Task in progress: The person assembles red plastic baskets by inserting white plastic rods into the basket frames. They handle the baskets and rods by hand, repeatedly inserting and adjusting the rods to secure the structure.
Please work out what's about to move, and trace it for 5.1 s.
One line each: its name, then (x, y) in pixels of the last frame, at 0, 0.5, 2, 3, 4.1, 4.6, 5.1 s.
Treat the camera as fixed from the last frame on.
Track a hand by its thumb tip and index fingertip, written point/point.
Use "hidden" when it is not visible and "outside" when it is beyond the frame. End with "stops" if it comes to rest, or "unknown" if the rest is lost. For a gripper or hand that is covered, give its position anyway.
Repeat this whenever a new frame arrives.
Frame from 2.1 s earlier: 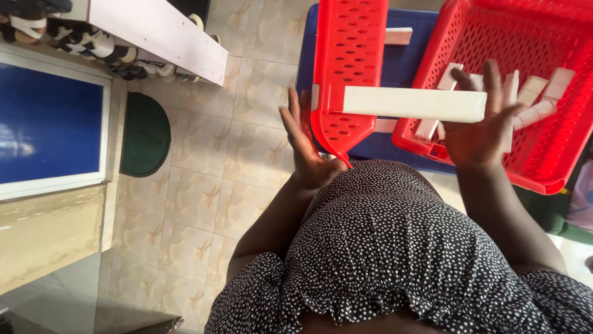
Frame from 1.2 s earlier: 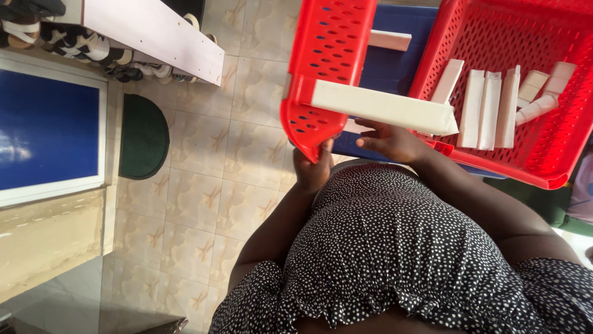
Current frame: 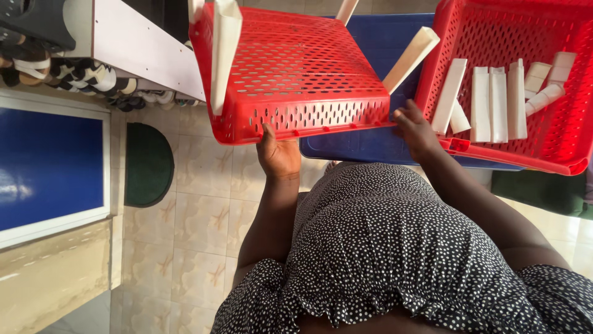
red basket with white rods attached: (287, 70) (284, 65) (352, 36) (307, 45) stops
red perforated basket: (514, 79) (514, 79) (514, 79) (514, 79) (470, 85) (472, 83) (484, 63)
left hand: (265, 127)/(260, 101) (210, 56)/(219, 33) (360, 85)/(343, 34) (469, 193)/(482, 154) (388, 117)/(380, 116) (389, 115)/(386, 113) (403, 99)/(391, 85)
right hand: (397, 112)/(408, 101) (379, 151)/(387, 112) (332, 134)/(349, 92) (499, 117)/(515, 95) (521, 128)/(530, 119) (531, 123)/(531, 115) (554, 104)/(549, 93)

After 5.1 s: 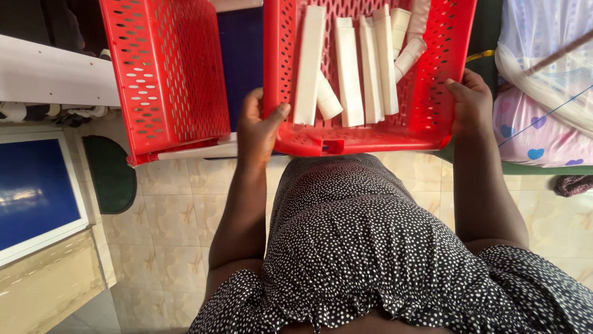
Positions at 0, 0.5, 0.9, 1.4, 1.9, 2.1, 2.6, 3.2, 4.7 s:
red perforated basket: (366, 51) (322, 61) (298, 62) (306, 65) (307, 63) (306, 62) (305, 63) (265, 56) (278, 60)
pair of long white rods: (379, 67) (379, 67) (379, 67) (336, 87) (338, 83) (340, 82) (352, 78) (389, 64) (375, 77)
left hand: (286, 105)/(275, 89) (264, 126)/(260, 109) (273, 133)/(268, 122) (276, 135)/(273, 121) (274, 134)/(272, 120) (274, 135)/(272, 118) (272, 132)/(269, 119) (241, 130)/(235, 114) (248, 131)/(243, 116)
right hand: (450, 81)/(445, 69) (406, 73)/(403, 62) (341, 83)/(363, 50) (338, 81)/(343, 64) (332, 91)/(343, 74) (334, 98)/(347, 72) (347, 86)/(351, 73) (392, 65)/(403, 53) (376, 81)/(395, 61)

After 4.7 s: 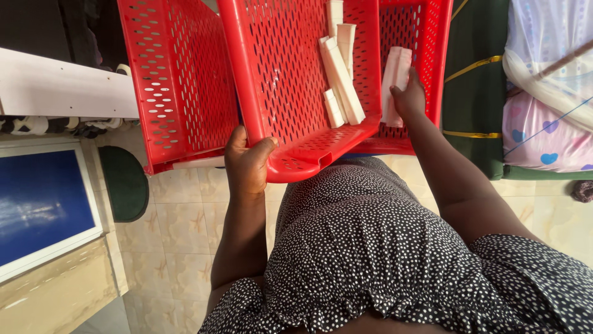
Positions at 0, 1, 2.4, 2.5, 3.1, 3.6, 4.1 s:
long white rod: (344, 82) (377, 60) (406, 80) stops
long white rod: (334, 82) (334, 82) (345, 86) (345, 86) (417, 56) (418, 68) (417, 65)
right hand: (391, 87)/(410, 67) (371, 88)/(386, 66) (348, 111)/(357, 83) (349, 112)/(361, 82) (410, 85)/(429, 57) (392, 99)/(406, 74) (373, 65)/(391, 45)

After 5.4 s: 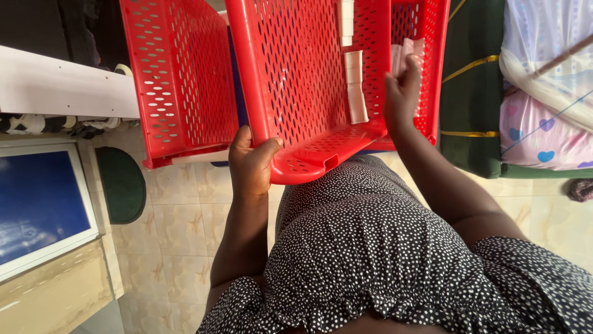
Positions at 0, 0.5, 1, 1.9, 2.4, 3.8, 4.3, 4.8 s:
red perforated basket: (312, 72) (319, 72) (299, 70) (317, 75) (333, 80) (320, 71) (325, 77) (302, 71)
short white connector: (358, 104) (358, 104) (358, 104) (358, 104) (358, 104) (358, 104) (365, 110) (404, 97)
short white connector: (354, 68) (363, 76) (410, 66) (415, 83) (418, 91) (418, 91) (418, 91) hidden
short white connector: (347, 21) (347, 21) (347, 21) (347, 21) (365, 27) (416, 64) (412, 70) (412, 70)
left hand: (277, 140)/(271, 131) (281, 141)/(275, 132) (269, 138)/(262, 126) (279, 142)/(273, 132) (296, 149)/(294, 129) (281, 138)/(276, 127) (286, 143)/(280, 134) (271, 137)/(264, 126)
right hand: (387, 75)/(408, 56) (363, 73)/(372, 61) (408, 73)/(413, 71) (400, 64)/(401, 56) (359, 42)/(372, 23) (410, 72)/(417, 56) (364, 109)/(363, 86) (429, 82)/(432, 74)

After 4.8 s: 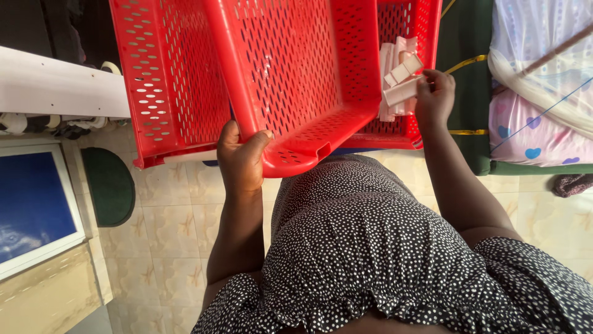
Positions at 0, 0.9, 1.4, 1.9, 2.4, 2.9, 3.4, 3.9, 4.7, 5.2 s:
red basket with white rods attached: (175, 76) (175, 76) (175, 76) (175, 76) (175, 76) (160, 77) (137, 85) (134, 92) (141, 98) (143, 102)
red perforated basket: (296, 67) (306, 62) (373, 64) (405, 81) (370, 88) (322, 88) (344, 111) (317, 97) (304, 90) (312, 94)
short white connector: (401, 92) hidden hidden hidden hidden hidden hidden hidden (334, 143) (334, 143)
left hand: (265, 134)/(259, 123) (254, 138)/(247, 119) (262, 134)/(260, 113) (276, 134)/(244, 105) (268, 156)/(266, 134) (251, 152)/(247, 130) (217, 153)/(213, 136) (222, 159)/(208, 133) (253, 154)/(239, 132) (264, 153)/(247, 137)
right hand: (422, 81)/(424, 73) (424, 70)/(401, 69) (506, 46)/(487, 43) (494, 87)/(490, 79) (434, 107)/(445, 105) (357, 90)/(366, 90) (401, 103)/(406, 93) (341, 80)/(358, 85) (294, 85)/(316, 80) (319, 144)/(335, 116)

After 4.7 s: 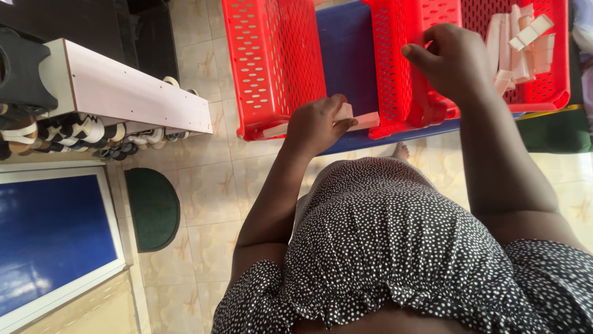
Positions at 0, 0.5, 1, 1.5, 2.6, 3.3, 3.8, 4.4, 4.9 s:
red basket with white rods attached: (276, 60) (283, 60) (286, 58) (290, 44) (319, 28) (300, 18) stops
red perforated basket: (412, 56) (422, 58) (425, 56) (453, 46) (483, 21) (506, 12) outside outside outside
left hand: (356, 122)/(342, 102) (366, 122)/(349, 107) (373, 122)/(355, 106) (376, 115)/(365, 95) (395, 118)/(380, 94) (424, 119)/(425, 81) (452, 77)/(446, 41) (430, 35)/(429, 21) outside
right hand: (405, 50)/(424, 46) (427, 108)/(446, 78) (425, 100)/(450, 86) (503, 83)/(520, 75) (587, 41)/outside outside outside (398, 91)/(407, 48) (394, 90)/(437, 55)

